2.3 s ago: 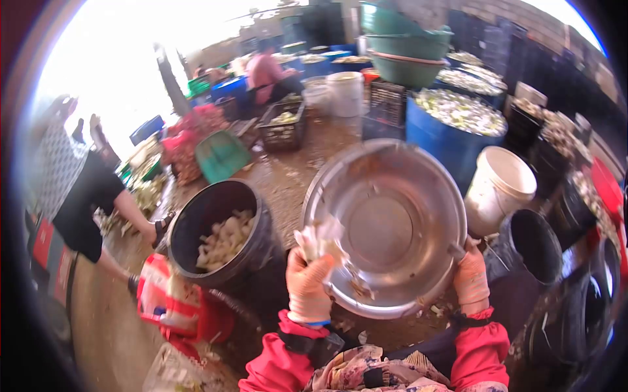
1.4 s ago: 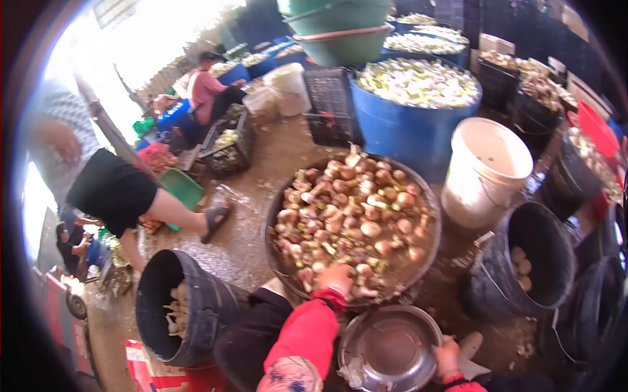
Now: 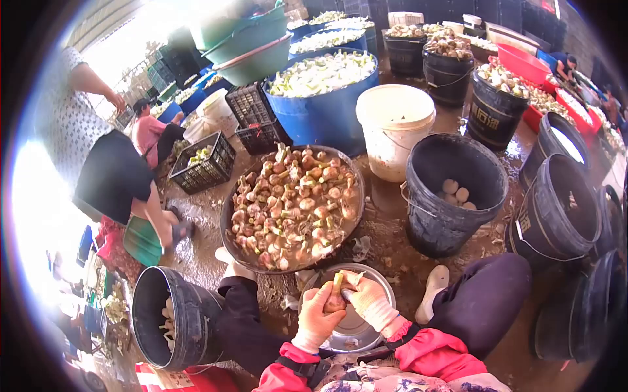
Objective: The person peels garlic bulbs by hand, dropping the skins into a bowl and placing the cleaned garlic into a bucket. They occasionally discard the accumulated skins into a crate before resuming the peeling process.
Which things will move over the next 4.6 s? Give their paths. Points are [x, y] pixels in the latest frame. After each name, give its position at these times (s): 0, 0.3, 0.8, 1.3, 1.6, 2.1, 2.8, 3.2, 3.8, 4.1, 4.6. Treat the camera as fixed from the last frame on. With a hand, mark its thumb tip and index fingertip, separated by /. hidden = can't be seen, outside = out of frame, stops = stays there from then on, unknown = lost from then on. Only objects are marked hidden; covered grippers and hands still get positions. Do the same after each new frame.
small peeling knife: [348, 286] [349, 285] [347, 284] [346, 288] [352, 287] [356, 282] [364, 274] [345, 316] [357, 289] [345, 289] [336, 292]
garlic bulb: [335, 299] [336, 298] [332, 286] [328, 285] [325, 301] [322, 307] [300, 298] [330, 240] hidden hidden hidden
left hand: [344, 314]/[330, 285] [348, 312]/[332, 285] [313, 284]/[328, 274] [324, 287]/[319, 276] [317, 290]/[322, 286] [328, 302]/[319, 299] [281, 297]/[299, 295] [314, 226]/[327, 231] [192, 267]/[202, 258] unknown
right hand: [344, 292]/[339, 273] [344, 291]/[340, 275] [346, 280]/[342, 269] [342, 284]/[339, 278] [349, 285]/[346, 279] [335, 306]/[326, 291] [356, 273]/[350, 270] [351, 319]/[340, 316] [356, 290]/[352, 284] [340, 295]/[336, 290] [333, 301]/[329, 296]

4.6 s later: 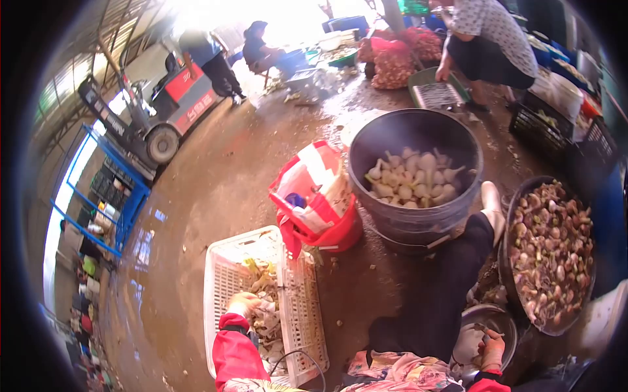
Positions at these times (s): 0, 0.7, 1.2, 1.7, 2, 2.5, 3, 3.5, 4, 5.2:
pile of garlic skins: [265, 314] [274, 302] [272, 299] [270, 308] [272, 302] [272, 304] [276, 309] [284, 303] [290, 309] [280, 309]
left hand: [261, 304]/[258, 301] [247, 273]/[235, 264] [279, 303]/[267, 295] [301, 342]/[304, 339] [278, 310]/[273, 297] [295, 333]/[296, 326] [309, 336]/[314, 329] [270, 278]/[260, 277] [269, 284]/[262, 283] [303, 345]/[297, 337]

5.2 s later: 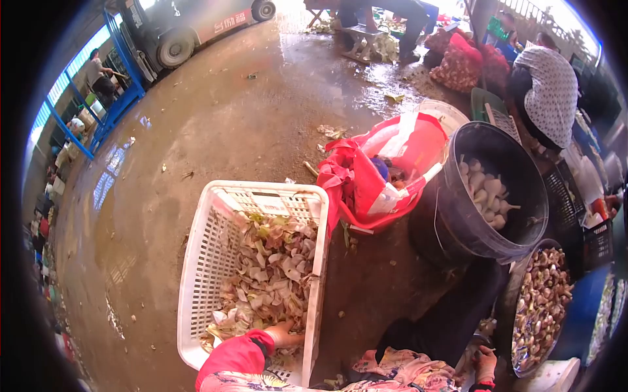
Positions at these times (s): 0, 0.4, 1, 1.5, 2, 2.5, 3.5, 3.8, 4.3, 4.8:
small peeling knife: hidden hidden [482, 356] [483, 371] [485, 373] [504, 385] outside [505, 386] [501, 385] [497, 383]
left hand: [304, 337]/[291, 321] [303, 343]/[290, 318] [274, 234]/[275, 220] [541, 338]/[539, 335] [510, 333]/[511, 331] [497, 383]/[511, 371] [516, 371]/[512, 369] [512, 388]/[518, 372] [520, 360]/[511, 355] [517, 370]/[507, 373]
right hand: [477, 351]/[480, 347] [483, 348]/[486, 343] [480, 362]/[478, 360] [483, 376]/[483, 369] [488, 372]/[486, 369] [510, 382]/[512, 376] [516, 391]/[520, 383] [508, 386]/[510, 379] [504, 384]/[505, 378] [494, 388]/[496, 385]

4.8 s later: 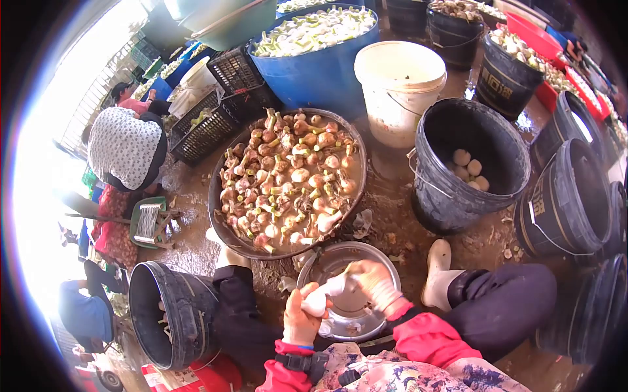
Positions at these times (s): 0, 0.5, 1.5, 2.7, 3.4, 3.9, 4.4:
small peeling knife: [334, 291] [334, 291] [349, 281] [344, 283] hidden hidden hidden
garlic bulb: [315, 303] [320, 305] [190, 287] hidden hidden [227, 198] [227, 198]
left hand: [295, 293]/[314, 287] [313, 303]/[314, 293] [193, 300]/[198, 290] [204, 249]/[209, 248] [210, 222]/[209, 218] [231, 208]/[229, 198] [225, 210]/[227, 205]
right hand: [353, 276]/[348, 272] [338, 294]/[330, 277] [353, 280]/[344, 269] [343, 282]/[341, 276] [335, 234]/[329, 227] [333, 231]/[326, 225] [328, 235]/[320, 228]

